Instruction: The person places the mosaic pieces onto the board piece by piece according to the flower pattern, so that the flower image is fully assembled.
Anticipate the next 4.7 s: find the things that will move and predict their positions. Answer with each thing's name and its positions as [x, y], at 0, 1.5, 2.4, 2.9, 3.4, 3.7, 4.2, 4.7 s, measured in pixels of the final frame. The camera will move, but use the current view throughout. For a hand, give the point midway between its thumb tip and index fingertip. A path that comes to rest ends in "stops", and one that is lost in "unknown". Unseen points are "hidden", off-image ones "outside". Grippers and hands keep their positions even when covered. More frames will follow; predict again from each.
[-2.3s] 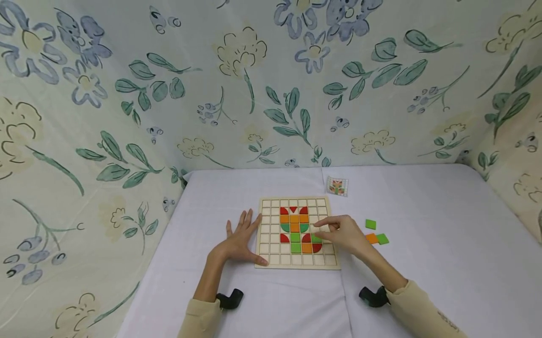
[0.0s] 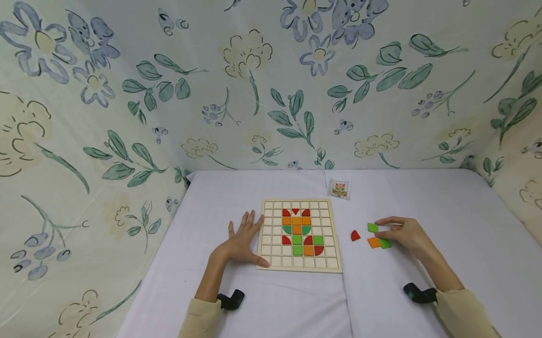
green square tile: [373, 228] [293, 236] [279, 239] stops
right hand: [382, 231] [299, 239] [284, 241] [282, 241] [282, 241] [288, 235] [326, 230] [360, 236]

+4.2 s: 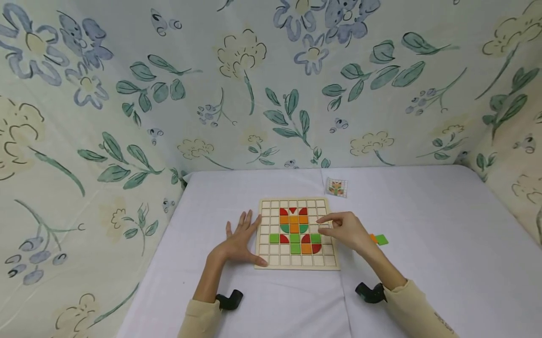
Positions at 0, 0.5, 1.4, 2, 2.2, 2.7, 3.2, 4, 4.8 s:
red quarter-circle tile: [352, 233] [352, 233] [349, 233] [347, 234] [346, 233] [346, 233] [334, 230] [278, 246] [276, 248]
right hand: [323, 228] [356, 233] [355, 236] [355, 235] [356, 235] [354, 235] [341, 232] [283, 250] [281, 251]

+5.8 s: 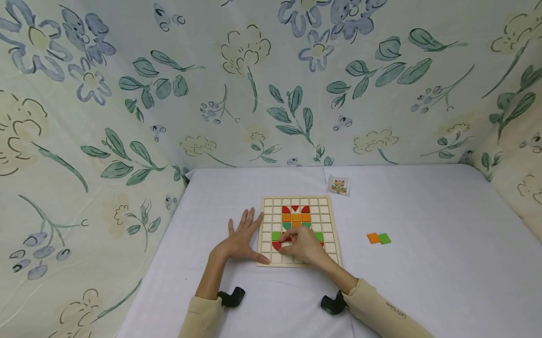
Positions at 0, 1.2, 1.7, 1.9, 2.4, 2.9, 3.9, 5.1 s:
orange square tile: [373, 238] [373, 238] [373, 238] [374, 238] [369, 235] [366, 235] [334, 229] [288, 246]
right hand: [283, 248] [369, 231] [384, 237] [383, 239] [377, 236] [376, 238] [342, 232] [295, 249]

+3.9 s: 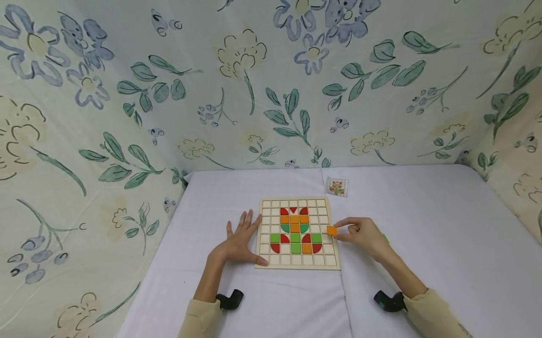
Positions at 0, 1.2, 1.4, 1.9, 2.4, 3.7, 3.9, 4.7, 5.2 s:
orange square tile: [332, 230] [286, 248] stops
green square tile: [386, 238] [386, 238] [386, 238] [386, 238] [386, 238] [386, 238] [386, 238] [379, 239] [373, 237]
right hand: [339, 233] [293, 251] [292, 250] [290, 250] [291, 249] [382, 236] [388, 238] [389, 241] [383, 240]

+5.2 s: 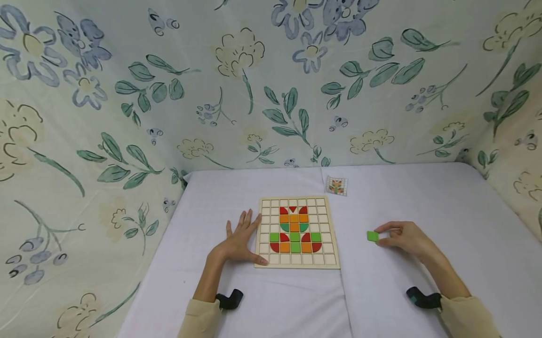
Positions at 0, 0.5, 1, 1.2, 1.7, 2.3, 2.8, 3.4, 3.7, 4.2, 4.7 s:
green square tile: [373, 236] [369, 234] [368, 234] [359, 232] [318, 246] [300, 256] [299, 257] stops
right hand: [382, 239] [378, 238] [376, 237] [366, 234] [324, 248] [307, 260] [306, 260] stops

